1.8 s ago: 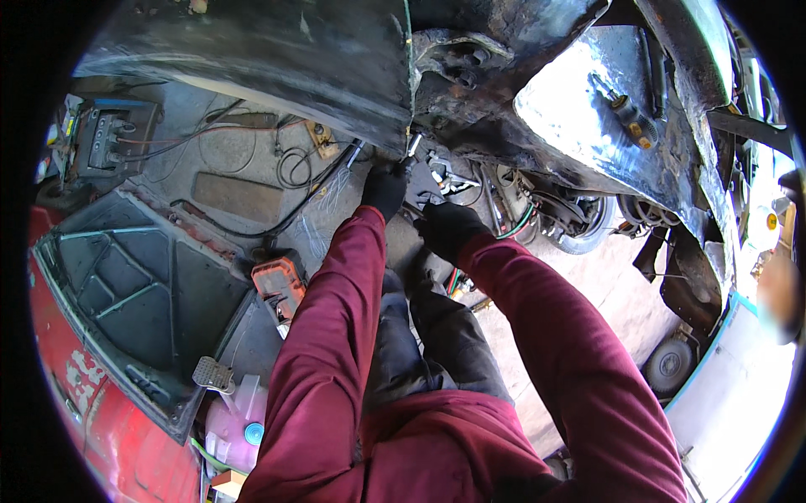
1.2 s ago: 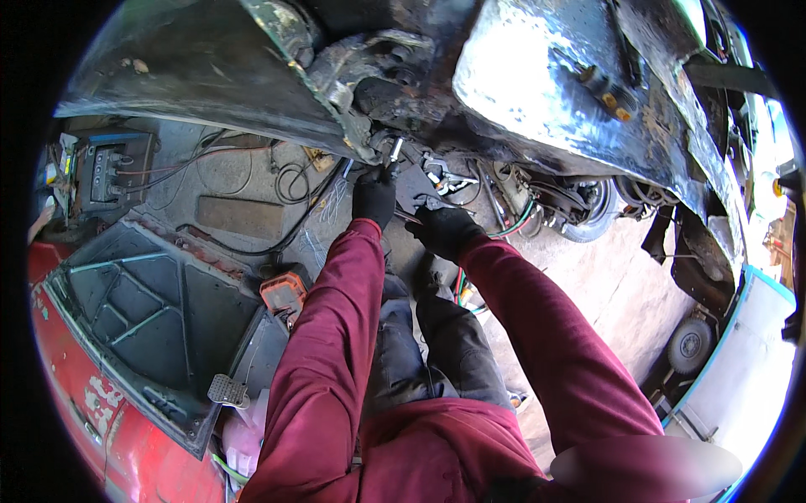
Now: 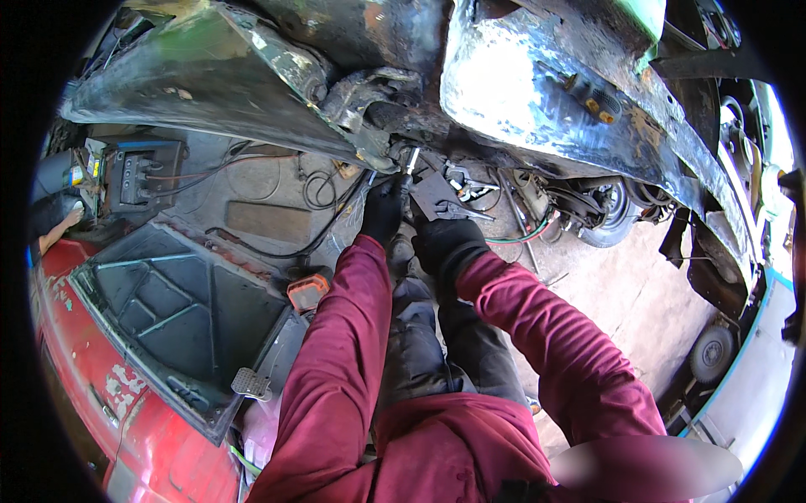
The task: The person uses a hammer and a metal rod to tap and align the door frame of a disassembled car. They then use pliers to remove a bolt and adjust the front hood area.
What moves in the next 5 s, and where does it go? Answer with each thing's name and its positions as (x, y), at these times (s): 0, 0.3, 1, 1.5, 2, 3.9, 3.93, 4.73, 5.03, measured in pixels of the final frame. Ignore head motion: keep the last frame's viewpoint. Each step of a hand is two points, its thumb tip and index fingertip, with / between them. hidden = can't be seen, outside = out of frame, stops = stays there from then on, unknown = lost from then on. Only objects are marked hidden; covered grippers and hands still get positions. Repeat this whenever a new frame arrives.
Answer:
ratchet wrench with chrome socket: (403, 211) (404, 213) (405, 212) (414, 214) (425, 221) (432, 226) (433, 226) (429, 233) (443, 290)
left hand: (407, 178)/(412, 186) (407, 179)/(412, 186) (404, 177)/(402, 186) (414, 182)/(412, 179) (418, 176)/(417, 175) (426, 183)/(431, 190) (426, 183)/(432, 191) (427, 201)/(425, 211) (425, 255)/(441, 270)
right hand: (416, 240)/(425, 232) (432, 244)/(436, 234) (425, 239)/(431, 234) (426, 235)/(434, 229) (437, 234)/(447, 227) (437, 241)/(457, 239) (436, 240)/(457, 239) (436, 251)/(451, 241) (460, 313)/(461, 285)

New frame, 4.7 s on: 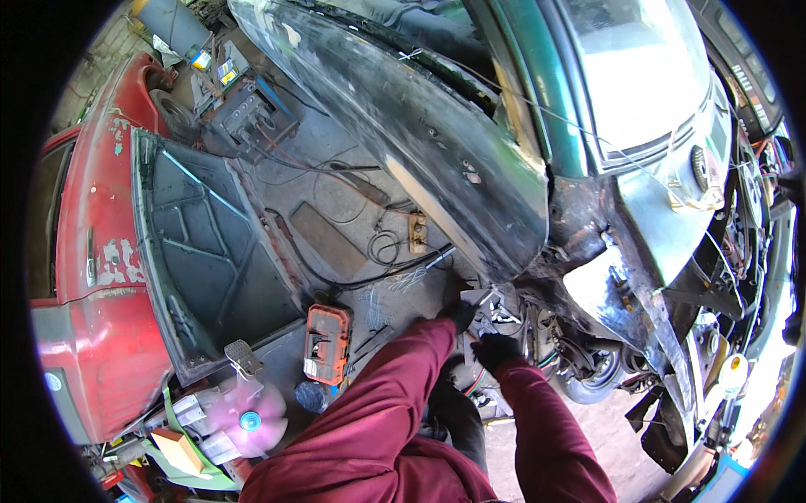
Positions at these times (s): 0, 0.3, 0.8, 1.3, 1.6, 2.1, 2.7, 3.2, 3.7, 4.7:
ratchet wrench with chrome socket: (467, 331) (458, 377) (495, 405) hidden hidden hidden hidden hidden hidden (514, 471)
left hand: (478, 307)/(470, 313) (459, 345)/(463, 361) (497, 402)/(496, 407) (477, 406)/(476, 401) (472, 379)/(478, 375) unknown
right hand: (470, 346)/(481, 344) (463, 398)/(472, 379) (492, 427)/(497, 411) (512, 450)/(515, 449) (506, 434)/(510, 433) (494, 460)/(503, 458) (483, 478)/(494, 476) (479, 486)/(490, 483) (469, 499)/(481, 494) (489, 478)/(494, 491)

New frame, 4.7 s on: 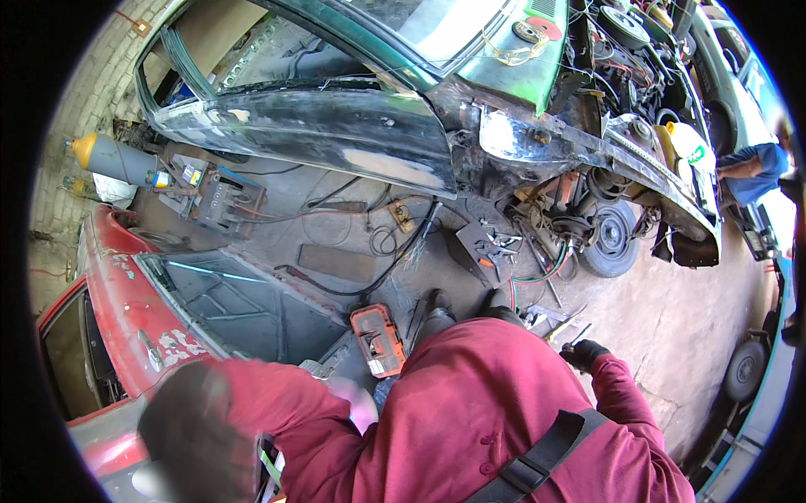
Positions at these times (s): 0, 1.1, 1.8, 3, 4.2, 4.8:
ratchet wrench with chrome socket: (578, 337) (546, 276) (524, 152) hidden hidden hidden
left hand: (200, 389)/(220, 306) (396, 335)/(398, 329) (406, 316)/(411, 318) (376, 310)/(376, 312) (278, 263)/(284, 262) (231, 265)/(234, 267)
right hand: (561, 354)/(575, 366) (542, 285)/(545, 284) (530, 175)/(524, 155) (515, 86)/(515, 74) (315, 115)/(299, 94) (244, 103)/(256, 79)

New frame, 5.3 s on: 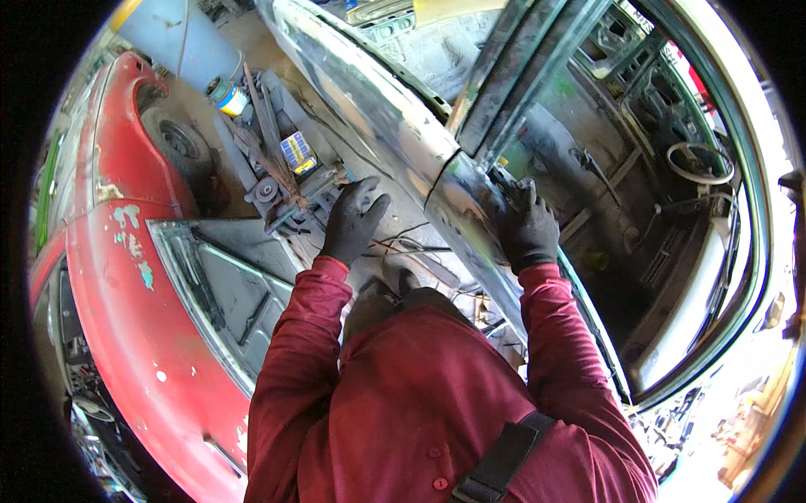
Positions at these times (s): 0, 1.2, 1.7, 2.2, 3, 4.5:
sanded dark green front car door: (497, 251) (541, 307) (539, 305) (539, 292) (528, 290) (520, 262)
left hand: (385, 203)/(375, 183) (452, 177)/(455, 127) (453, 174)/(454, 129) (457, 172)/(451, 129) (453, 151)/(457, 125) (447, 159)/(462, 128)
right hand: (496, 206)/(533, 179) (546, 90)/(540, 102) (549, 92)/(537, 111) (546, 89)/(535, 97) (545, 82)/(539, 85) (546, 96)/(540, 112)

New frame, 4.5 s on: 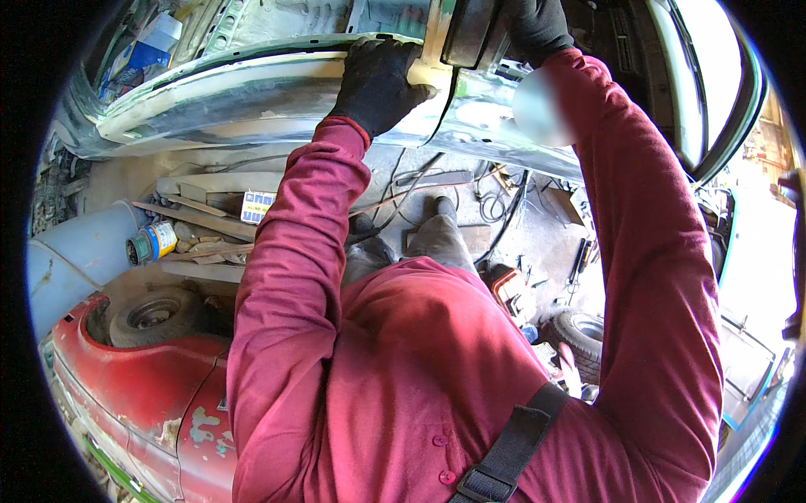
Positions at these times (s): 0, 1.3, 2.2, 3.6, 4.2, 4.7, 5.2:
left hand: (430, 87)/(417, 49) (386, 71)/(387, 50) (456, 120)/(422, 87) (418, 79)/(377, 53) (443, 60)/(414, 49) (386, 28)/(421, 27) (383, 13)/(425, 17)
right hand: outside (523, 282)/(523, 282) (581, 244)/(575, 248) (570, 251)/(565, 253) (442, 219)/(446, 212) (472, 299)/(469, 300) (448, 321)/(438, 323)

